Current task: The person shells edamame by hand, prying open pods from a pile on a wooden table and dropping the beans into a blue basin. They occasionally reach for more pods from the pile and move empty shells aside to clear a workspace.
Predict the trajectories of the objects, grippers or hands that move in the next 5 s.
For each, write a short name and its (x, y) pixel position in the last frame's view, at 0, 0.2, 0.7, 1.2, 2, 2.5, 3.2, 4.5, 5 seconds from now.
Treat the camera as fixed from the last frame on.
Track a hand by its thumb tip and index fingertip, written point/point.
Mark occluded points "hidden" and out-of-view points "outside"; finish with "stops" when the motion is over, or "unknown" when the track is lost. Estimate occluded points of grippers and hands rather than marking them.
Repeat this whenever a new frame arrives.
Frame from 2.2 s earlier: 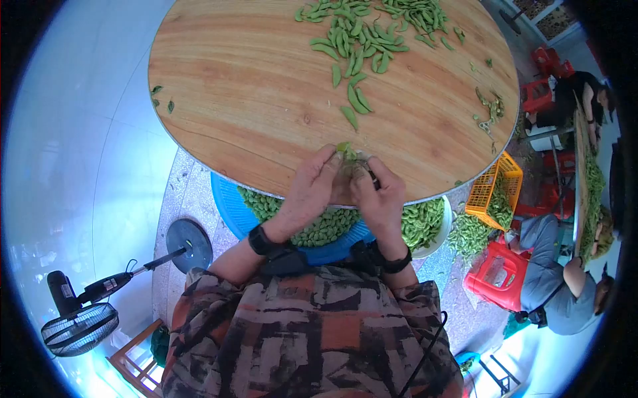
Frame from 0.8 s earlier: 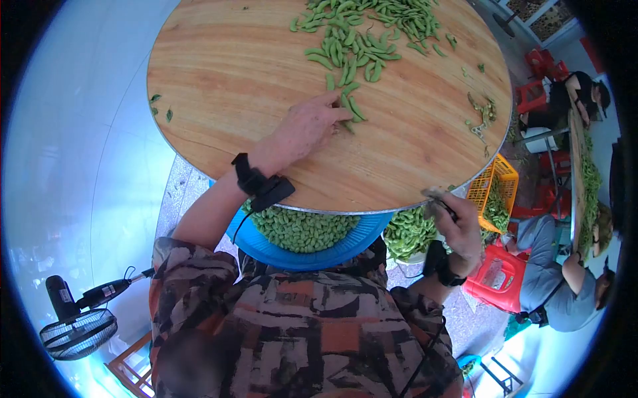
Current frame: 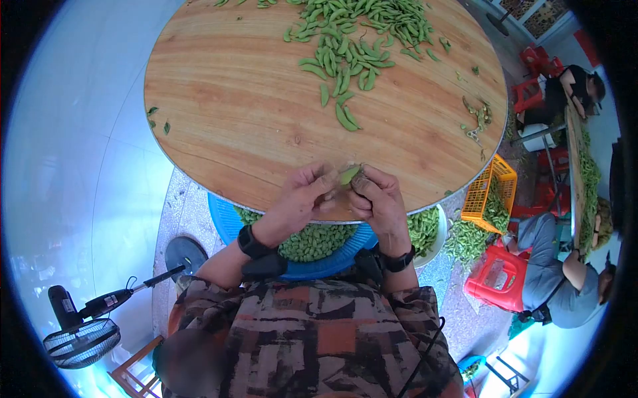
green edamame pod: (344, 118) (344, 118) (344, 118) (344, 118) (343, 163) (342, 179) (329, 172) hidden hidden
green edamame pod: (351, 117) (351, 117) (351, 117) (351, 117) (351, 117) (351, 117) (351, 117) (361, 107) (368, 146)
small black shelling blade: (362, 176) (366, 179) (356, 199) (448, 232) (374, 177) (372, 180) (354, 196) (442, 205) (389, 164)
left hand: (337, 178)/(337, 185) (335, 175)/(340, 183) (332, 189)/(342, 176) (319, 202)/(336, 191) (330, 174)/(336, 165) (342, 188)/(345, 184) (322, 166)/(339, 160) (348, 109)/(353, 99) (354, 155)/(353, 149)
right hand: (357, 177)/(346, 174) (357, 181)/(350, 181) (346, 190)/(345, 186) (439, 237)/(431, 223) (356, 172)/(347, 162) (357, 179)/(345, 175) (344, 184)/(341, 171) (429, 202)/(422, 187) (374, 157)/(363, 150)

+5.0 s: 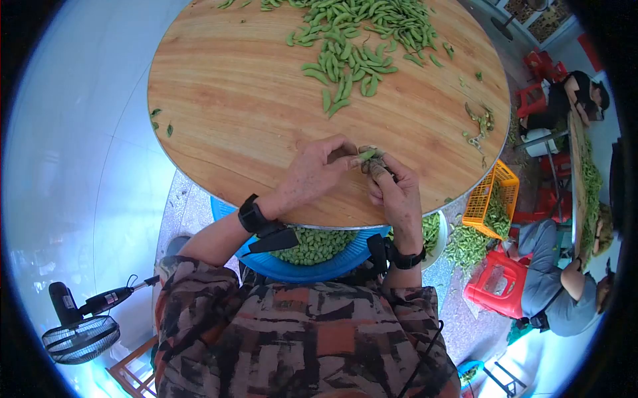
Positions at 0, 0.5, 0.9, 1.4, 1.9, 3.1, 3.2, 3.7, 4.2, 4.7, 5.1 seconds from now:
green edamame pod: (367, 155) (350, 173) (347, 178) (327, 185) (322, 181) hidden hidden hidden hidden hidden hidden
bunch of edamame pods: hidden hidden hidden hidden hidden hidden hidden hidden hidden (334, 10) (349, 22)
small black shelling blade: (389, 172) (371, 179) (370, 193) (364, 193) (354, 200) (449, 228) (441, 225) (429, 199) (425, 190) stops
left hand: (354, 162)/(353, 156) (342, 175)/(346, 178) (339, 173)/(339, 172) (328, 178)/(336, 186) (330, 181)/(341, 178) unknown
right hand: (374, 165)/(363, 158) (369, 176)/(356, 173) (357, 190)/(354, 183) (348, 190)/(343, 188) (347, 191)/(343, 179) (441, 230)/(438, 217) (432, 226)/(428, 212) (413, 193)/(407, 181) (413, 181)/(410, 166) (415, 182)/(412, 170) (414, 182)/(412, 171)

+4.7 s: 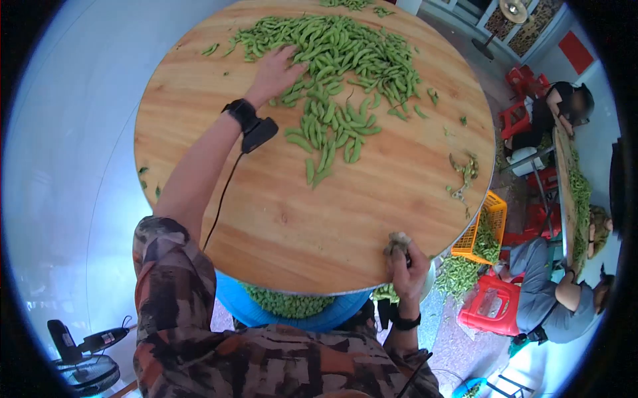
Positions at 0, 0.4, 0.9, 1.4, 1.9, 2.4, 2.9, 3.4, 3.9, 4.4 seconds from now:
bunch of edamame pods: (317, 66) (332, 76) (328, 154) (335, 158) (336, 162) (346, 165) (335, 167) (332, 171) (317, 151) (313, 166)
left hand: (304, 64)/(293, 45) (344, 65)/(342, 43) (366, 103)/(367, 92) (375, 93)/(382, 77) (366, 132)/(374, 117) (412, 109)/(419, 93) (355, 156)/(361, 150) (372, 164)/(373, 158) (383, 195)/(392, 188) (315, 222)/(322, 207)

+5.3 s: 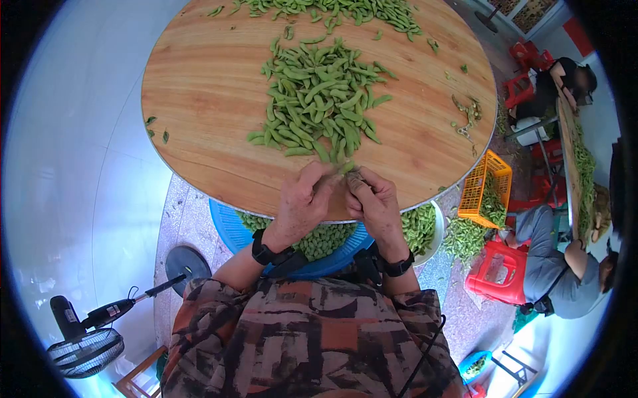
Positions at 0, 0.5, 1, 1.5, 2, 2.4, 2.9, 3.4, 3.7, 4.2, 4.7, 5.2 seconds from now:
green edamame pod: (346, 168) (345, 183) (340, 185) (324, 180) (406, 218) hidden hidden hidden hidden hidden hidden hidden
green edamame pod: (321, 152) (321, 152) (321, 152) (321, 152) (321, 152) (324, 148) (338, 172) (338, 182) (332, 184) (329, 182) (329, 180) (370, 193)
small black shelling blade: (364, 182) (369, 191) (361, 204) (397, 216) (431, 226) (421, 211) (369, 185) (368, 185) (366, 186) (352, 205) (358, 200) (401, 199)
left hand: (330, 175)/(333, 170) (329, 184)/(336, 172) (337, 193)/(333, 178) (322, 180)/(337, 168) (317, 232)/(332, 223) (315, 155)/(330, 143) (332, 177)/(334, 169) (343, 184)/(342, 187) (331, 184)/(335, 190) (312, 176)/(330, 174) (317, 180)/(335, 166) (338, 208)/(352, 194)
right hand: (351, 179)/(345, 182) (355, 194)/(344, 189) (354, 197)/(348, 189) (335, 195)/(333, 186) (415, 224)/(409, 215) (411, 204)/(405, 191) (352, 177)/(342, 167) (350, 181)/(341, 172) (348, 189)/(341, 185) (339, 193)/(337, 179) (340, 187)/(336, 179) (385, 192)/(378, 181)

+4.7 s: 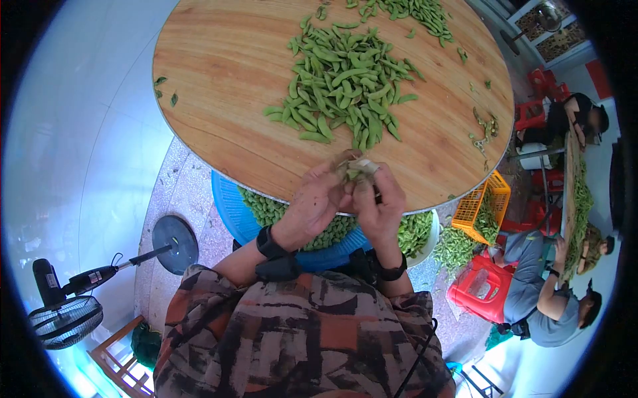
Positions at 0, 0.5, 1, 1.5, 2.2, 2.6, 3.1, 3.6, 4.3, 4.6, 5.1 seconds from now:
green edamame pod: (350, 170) (389, 190) (356, 186) hidden hidden hidden hidden hidden hidden hidden hidden
green edamame pod: (314, 137) (314, 137) (314, 137) (314, 137) (345, 167) (350, 179) (347, 182) (344, 180) hidden hidden hidden
green edamame pod: hidden hidden hidden hidden (323, 130) (323, 130) (323, 130) (323, 130) (334, 146) (349, 164) (363, 173)
small black shelling blade: (377, 195) (419, 201) (386, 202) (456, 237) (376, 184) (375, 184) (376, 194) (372, 196) (408, 193) (374, 181) (387, 188)
left hand: (337, 168)/(357, 156) (356, 201)/(369, 188) (342, 184)/(359, 174) (315, 215)/(328, 205) (334, 176)/(335, 175) (335, 182)/(336, 177) (340, 182)/(343, 180) (330, 185)/(345, 174) (328, 155)/(329, 146) (336, 175)/(336, 169) (356, 180)/(358, 184)
right hand: (360, 179)/(357, 170) (403, 192)/(399, 179) (371, 192)/(368, 179) (444, 234)/(438, 220) (357, 178)/(345, 165) (363, 183)/(350, 171) (361, 186)/(357, 177) (358, 187)/(354, 174) (397, 186)/(394, 167) (356, 178)/(344, 167) (366, 185)/(357, 175)

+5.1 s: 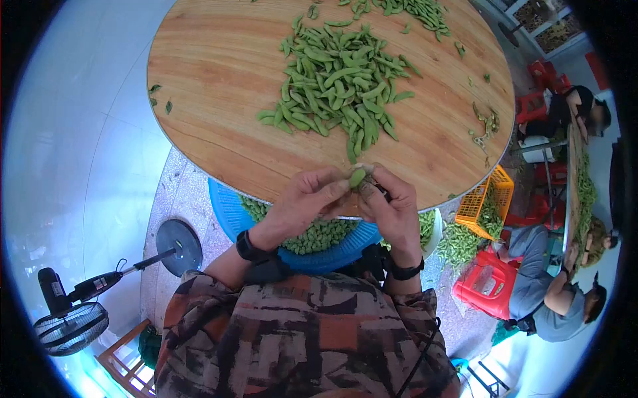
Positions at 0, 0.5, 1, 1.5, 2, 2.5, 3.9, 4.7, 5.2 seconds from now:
green edamame pod: (357, 177) (348, 173) (338, 168) (398, 206) hidden hidden hidden hidden hidden
green edamame pod: hidden hidden hidden hidden hidden (356, 171) (354, 174) (357, 187) (355, 181)
small black shelling blade: (382, 191) (364, 198) (394, 201) (422, 204) (441, 210) (384, 183) (384, 197) (389, 199) (377, 200)
left hand: (350, 184)/(352, 188) (341, 180)/(347, 172) (339, 193)/(344, 170) (350, 205)/(368, 193) (355, 151)/(351, 139) (341, 184)/(346, 166) (349, 185)/(348, 181) (349, 193)/(343, 189) (346, 181)/(351, 179)
right hand: (361, 189)/(351, 179) (352, 190)/(351, 178) (349, 184)/(347, 164) (404, 202)/(401, 188) (431, 202)/(426, 186) (367, 172)/(357, 159) (366, 192)/(357, 177) (368, 203)/(360, 187) (364, 193)/(359, 179)

